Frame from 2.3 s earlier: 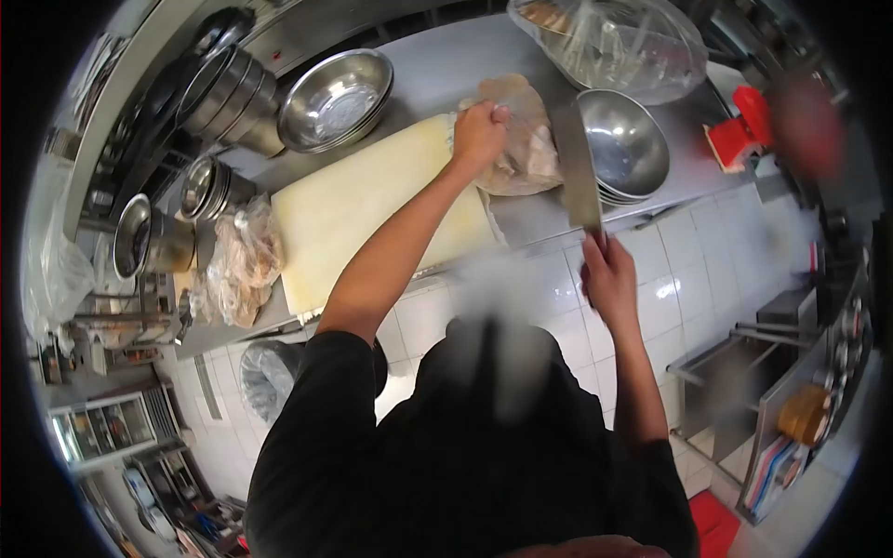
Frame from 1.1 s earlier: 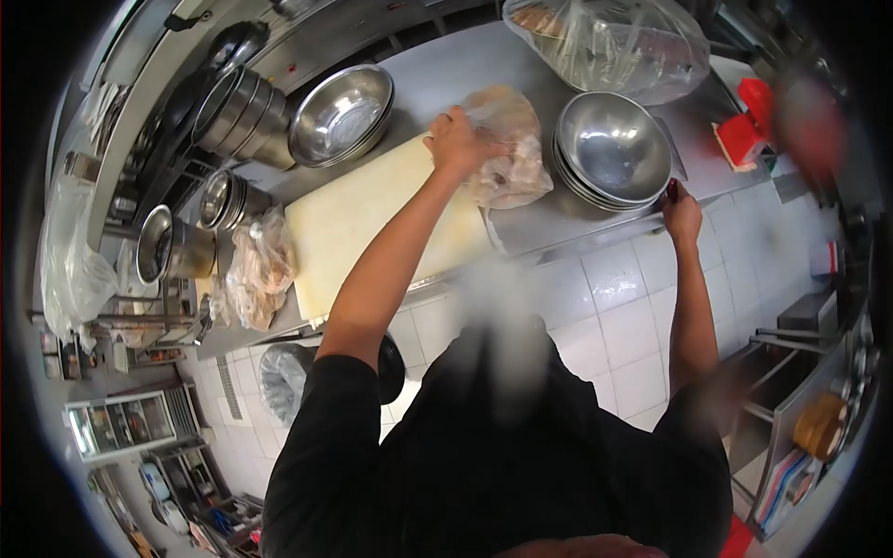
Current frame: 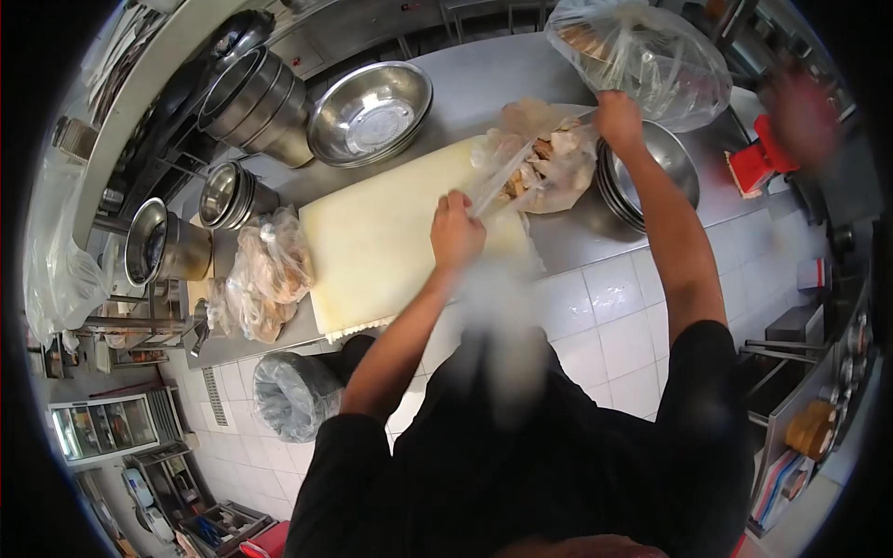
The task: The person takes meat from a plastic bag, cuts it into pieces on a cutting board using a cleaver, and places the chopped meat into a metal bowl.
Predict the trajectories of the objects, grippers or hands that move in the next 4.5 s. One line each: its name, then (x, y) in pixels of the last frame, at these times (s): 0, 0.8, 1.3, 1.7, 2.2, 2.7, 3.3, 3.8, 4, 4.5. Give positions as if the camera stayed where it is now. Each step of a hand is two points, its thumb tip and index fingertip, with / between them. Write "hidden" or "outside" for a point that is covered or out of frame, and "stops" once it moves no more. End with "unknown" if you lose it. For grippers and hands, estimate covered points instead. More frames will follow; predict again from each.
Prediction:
cleaver with red handle: hidden (691, 223) (693, 225) (701, 227) (726, 233) (484, 247) (397, 238) (395, 241) (364, 186) (407, 243)
long strip of browned meat: hidden hidden hidden hidden (493, 147) (418, 264) (416, 265) (409, 270) (412, 269) (405, 273)
left hand: (467, 217)/(463, 205) (593, 146)/(578, 142) (597, 163)/(580, 150) (601, 162)/(589, 162) (498, 180)/(488, 167) (408, 289)/(400, 269) (404, 286)/(395, 271) (397, 286)/(388, 274) stops
right hand: (603, 106)/(602, 105) (681, 231)/(691, 213) (682, 224)/(694, 216) (699, 248)/(700, 248) (714, 276)/(715, 285) (511, 315)/(514, 309) (429, 294)/(441, 281) (426, 288)/(435, 276) (380, 288)/(397, 261) (434, 278)/(444, 276)

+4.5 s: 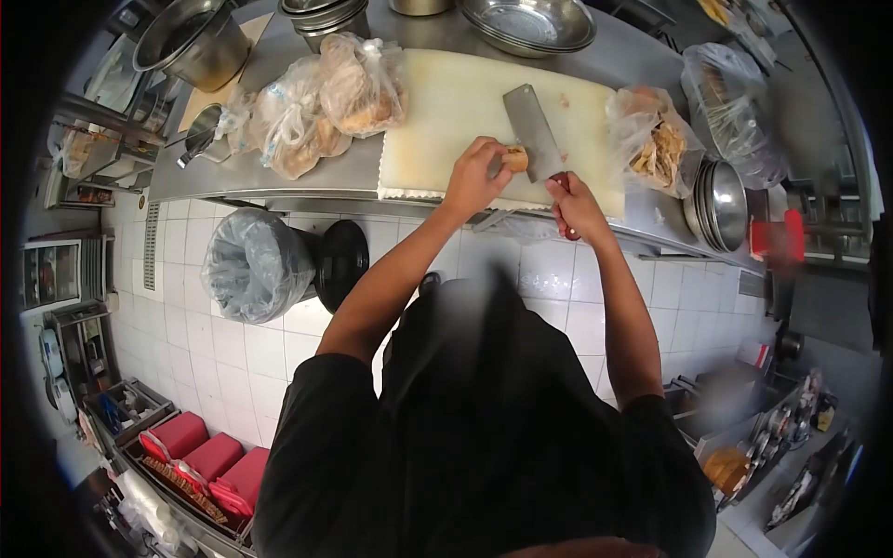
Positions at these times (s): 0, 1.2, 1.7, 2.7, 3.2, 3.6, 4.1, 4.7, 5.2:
cleaver with red handle: (534, 135) (503, 117) (603, 155) (590, 117) (610, 25) (593, 121) (601, 201) (612, 182) (615, 183)
long strip of browned meat: (513, 160) (501, 162) (535, 155) (545, 70) (536, 43) (528, 18) stops
pale chunk of meat: hidden hidden hidden hidden hidden hidden hidden (689, 131) (533, 129)
square meat chunk with orange skin: hidden hidden hidden hidden hidden hidden hidden (703, 128) (547, 121)
left hand: (505, 167)/(501, 152) (506, 164)/(502, 152) (550, 176)/(535, 128) (581, 80)/(558, 58) outside (682, 150)/(687, 142) (667, 163)/(670, 134) (706, 111)/(703, 119) (545, 136)/(529, 100)
right hand: (548, 178)/(551, 182) (511, 175)/(524, 165) (600, 204)/(594, 212) (594, 149)/(591, 159) (604, 75)/(601, 83) (597, 218)/(591, 217) (604, 237)/(602, 233) (614, 240)/(609, 235) (617, 234)/(617, 235)

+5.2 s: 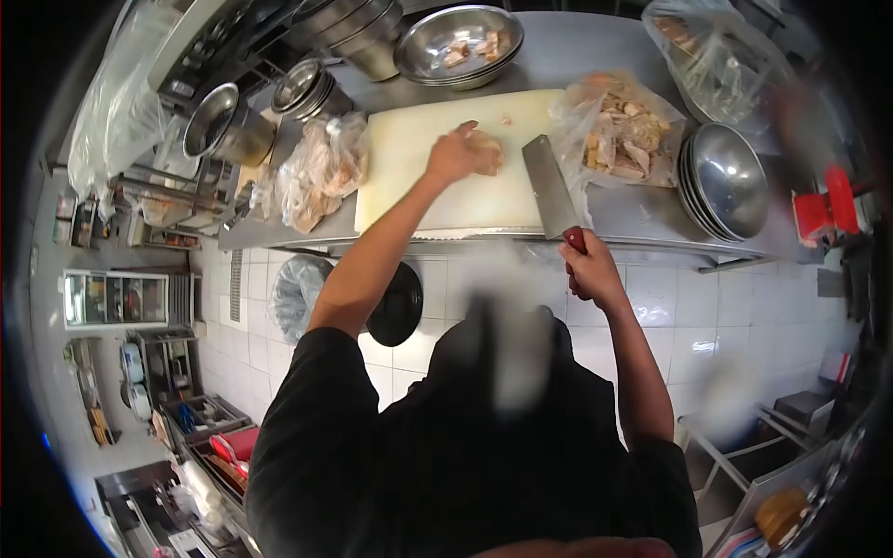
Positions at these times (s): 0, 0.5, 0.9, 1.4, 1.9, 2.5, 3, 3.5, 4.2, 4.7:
cleaver with red handle: (550, 188) (543, 191) (468, 159) (459, 102) (456, 170) (462, 169) (457, 84) (460, 159) (507, 214) (561, 218)
pale chunk of meat: (483, 156) (471, 185) (454, 184) (479, 179) (455, 182) (456, 187) (470, 181) (458, 180) (469, 166) (466, 174)
square meat chunk with orange skin: (487, 145) (500, 157) stops
left hand: (491, 160)/(475, 130) (476, 195)/(468, 164) (430, 198)/(420, 176) (477, 197)/(473, 169) (455, 215)/(432, 184) (466, 200)/(459, 180) (468, 204)/(454, 179) (475, 198)/(458, 166) (475, 173)/(466, 154) (483, 182)/(478, 167)
right hand: (562, 244)/(568, 245) (550, 248)/(553, 250) (479, 227)/(493, 217) (461, 201)/(475, 183) (478, 222)/(489, 213) (481, 213)/(495, 214) (463, 170)/(483, 152) (479, 202)/(494, 202) (529, 269)/(542, 269) (568, 284)/(572, 285)

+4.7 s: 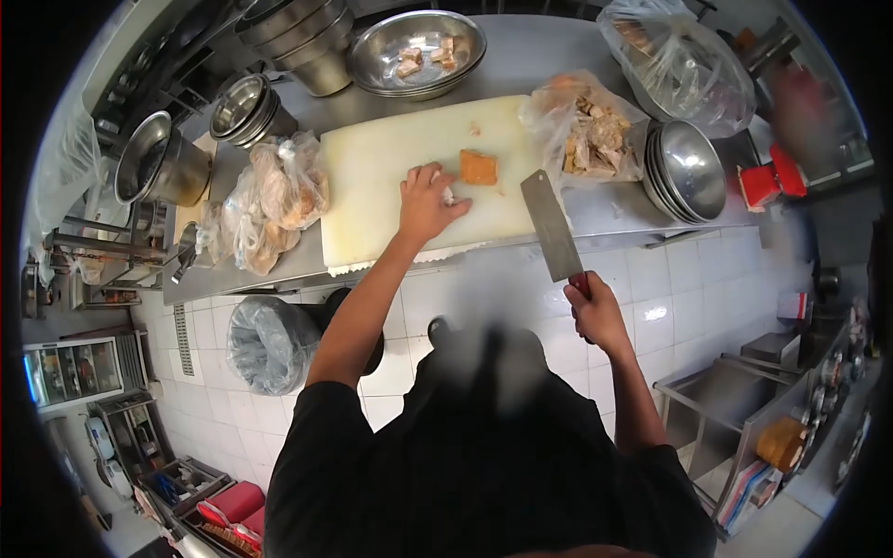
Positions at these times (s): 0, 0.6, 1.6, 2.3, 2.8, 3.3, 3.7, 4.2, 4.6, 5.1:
cleaver with red handle: (551, 226) (469, 226) (511, 194) (486, 170) (487, 182) (463, 159) (487, 186) (470, 144) (451, 155) (469, 154)
pale chunk of meat: (445, 190) (385, 178) hidden hidden hidden hidden hidden hidden hidden hidden
square meat chunk with orange skin: (479, 167) (479, 167) (479, 190) (471, 188) (468, 185) (462, 183) (465, 185) (452, 190) stops
left hand: (460, 197)/(454, 181) (394, 172)/(387, 164) (468, 189)/(468, 175) (466, 189)/(474, 175) (459, 186)/(465, 176) (456, 186)/(463, 173) (459, 187)/(464, 178) (428, 198)/(419, 177) (405, 202)/(395, 186) (460, 184)/(460, 173)
right hand: (568, 289)/(569, 288) (510, 276)/(513, 281) (537, 259)/(544, 239) (514, 215)/(526, 209) (520, 227)/(530, 219) (491, 204)/(501, 194) (511, 235)/(523, 224) (493, 195)/(506, 190) (488, 216)/(493, 200) (496, 194)/(510, 199)

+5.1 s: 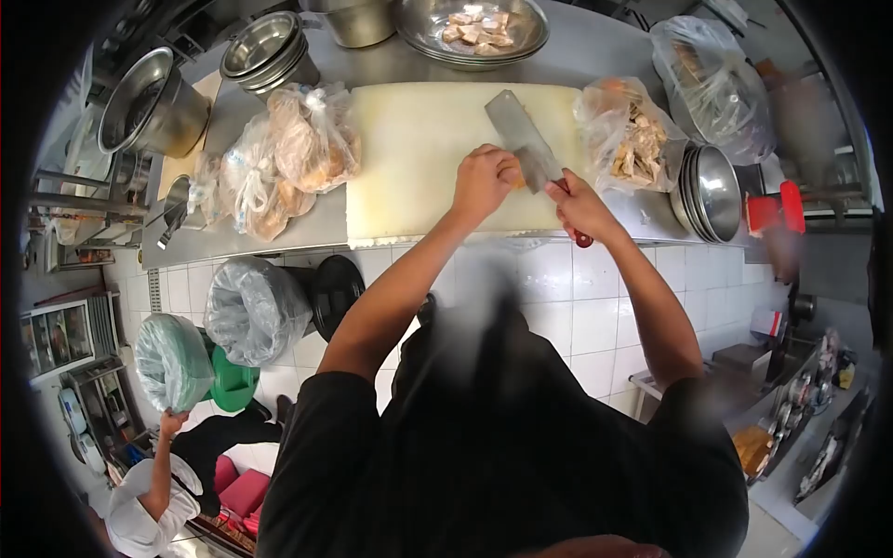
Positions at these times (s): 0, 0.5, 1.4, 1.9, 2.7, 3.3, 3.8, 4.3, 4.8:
cleaver with red handle: (523, 139) (512, 143) (581, 96) (494, 145) (478, 148) (552, 138) (582, 202) (587, 205) (564, 158)
square meat chunk with orange skin: (512, 174) (511, 174) (494, 187) (480, 174) (464, 185) (489, 172) (512, 151) hidden hidden
left hand: (510, 169)/(511, 156) (508, 170)/(510, 160) (439, 188)/(432, 174) (490, 178)/(484, 161) (469, 187)/(464, 169) (489, 175)/(478, 151) (505, 144)/(495, 136) (537, 137)/(551, 116) (474, 189)/(479, 173)
right hand: (547, 186)/(557, 193) (533, 189)/(545, 188) (563, 179)/(574, 169) (518, 186)/(526, 191) (497, 191)/(511, 190) (562, 192)/(564, 201) (581, 256)/(582, 262) (587, 257)/(586, 265) (572, 229)/(580, 221)

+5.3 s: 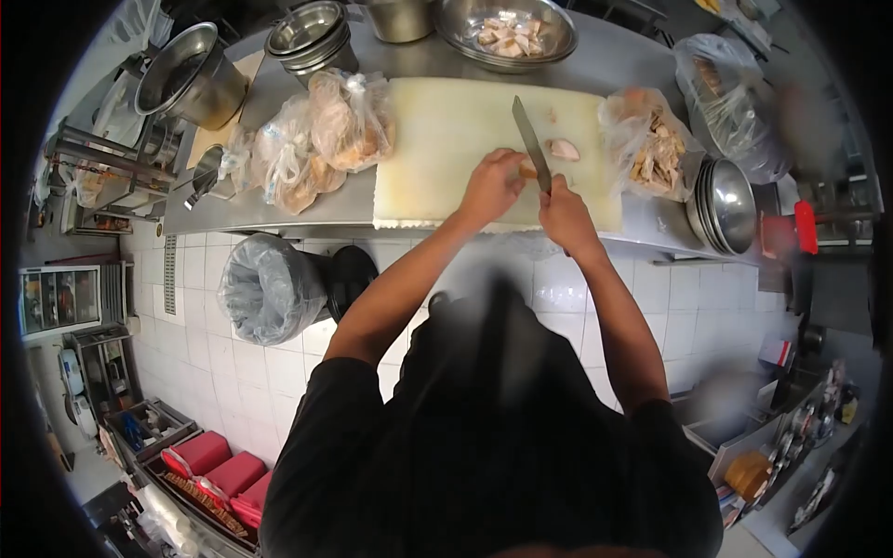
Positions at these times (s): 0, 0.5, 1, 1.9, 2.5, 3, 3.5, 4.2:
cleaver with red handle: (530, 144) (571, 208) (621, 189) (485, 151) (510, 195) (573, 193) (580, 71) (574, 137)
left hand: (520, 180)/(520, 165) (524, 162)/(527, 144) (546, 136)/(551, 117) (477, 201)/(469, 170) (480, 160)/(477, 144) (558, 178)/(542, 147) (542, 27)/(519, 18) (652, 181)/(656, 178)
right hand: (542, 188)/(553, 188) (593, 260)/(600, 264) (619, 246)/(618, 253) (500, 202)/(512, 196) (527, 246)/(537, 241) (579, 239)/(580, 246) (585, 109)/(586, 115) (588, 209)/(587, 200)

